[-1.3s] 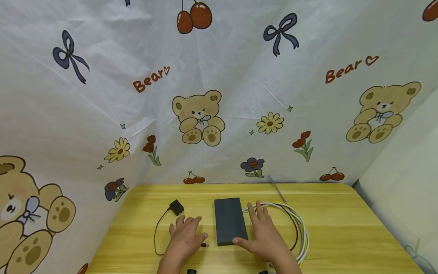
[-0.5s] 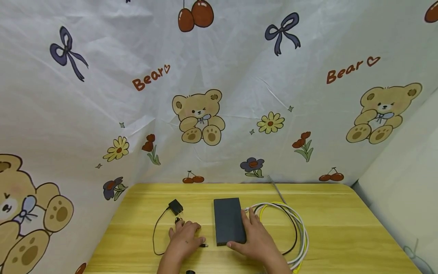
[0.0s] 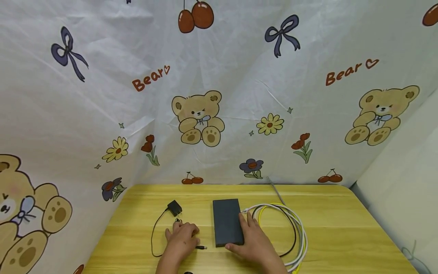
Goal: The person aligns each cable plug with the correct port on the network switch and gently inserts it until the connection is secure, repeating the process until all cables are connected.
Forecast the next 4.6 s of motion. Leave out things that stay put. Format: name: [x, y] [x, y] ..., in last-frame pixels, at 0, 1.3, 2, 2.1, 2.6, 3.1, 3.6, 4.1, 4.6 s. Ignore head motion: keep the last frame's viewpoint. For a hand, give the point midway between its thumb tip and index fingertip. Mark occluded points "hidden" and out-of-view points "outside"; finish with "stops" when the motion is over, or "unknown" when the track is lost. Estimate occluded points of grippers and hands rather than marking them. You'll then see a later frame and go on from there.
left hand: [202, 238] [198, 239] [199, 241] [193, 242] [192, 248] [196, 244] [201, 242] [207, 241] [213, 241]

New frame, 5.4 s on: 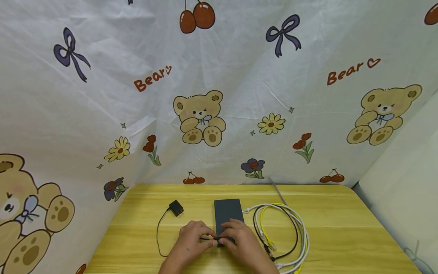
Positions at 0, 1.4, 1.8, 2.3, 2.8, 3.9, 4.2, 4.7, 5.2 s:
left hand: [220, 242] [214, 231] [213, 232] [212, 231] [212, 231] [216, 236] [217, 239] [219, 245] [219, 247]
right hand: [222, 241] [231, 228] [229, 231] [227, 232] [225, 232] [228, 238] [228, 235] stops

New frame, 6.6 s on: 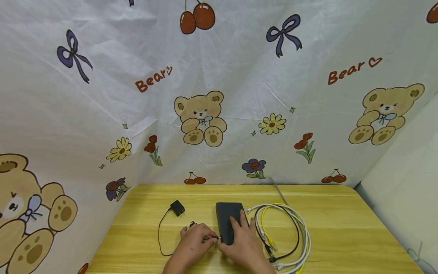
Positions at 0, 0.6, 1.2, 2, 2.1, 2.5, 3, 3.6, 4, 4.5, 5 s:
black network switch: [230, 224] [229, 225] [230, 225] [230, 226] [230, 226] [230, 226] [230, 228] [229, 231] stops
left hand: [220, 242] [220, 243] [220, 244] [221, 245] [221, 245] [221, 245] [219, 249] [216, 252] [216, 240] [219, 233] [218, 232]
right hand: [228, 232] [226, 232] [224, 234] [221, 231] [220, 231] [219, 233] [220, 239] [219, 247] [227, 240] [248, 229] [263, 229]

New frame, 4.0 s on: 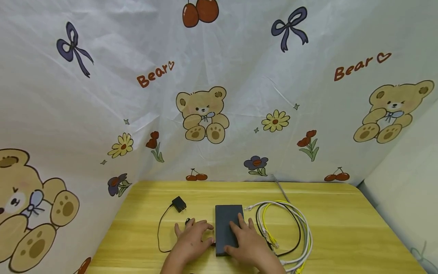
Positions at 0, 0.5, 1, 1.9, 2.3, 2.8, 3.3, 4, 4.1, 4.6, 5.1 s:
left hand: [217, 237] [220, 230] [220, 229] [220, 228] [223, 227] [228, 223] [234, 221] unknown
right hand: [228, 237] [249, 226] [264, 227] [264, 227] [263, 228] [264, 227] [261, 227] [258, 204] [258, 203] [259, 192] [261, 195]

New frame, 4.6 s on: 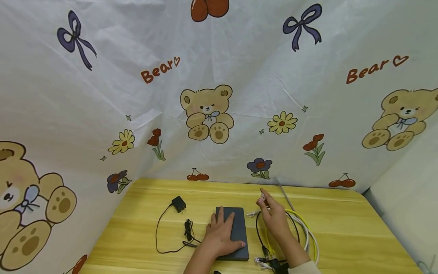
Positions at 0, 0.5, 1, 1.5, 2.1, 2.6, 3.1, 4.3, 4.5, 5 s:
right hand: [263, 196] [265, 199] [264, 202] [266, 202] [258, 209] [253, 216] [254, 216] [249, 213] stops

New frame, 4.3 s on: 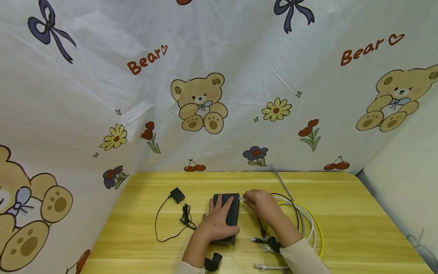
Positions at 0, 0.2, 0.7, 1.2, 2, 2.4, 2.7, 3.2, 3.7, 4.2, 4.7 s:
right hand: [246, 202] [246, 202] [245, 202] [245, 201] [244, 200] [245, 201] [244, 200] [243, 200] [242, 199] [247, 201] [262, 208]

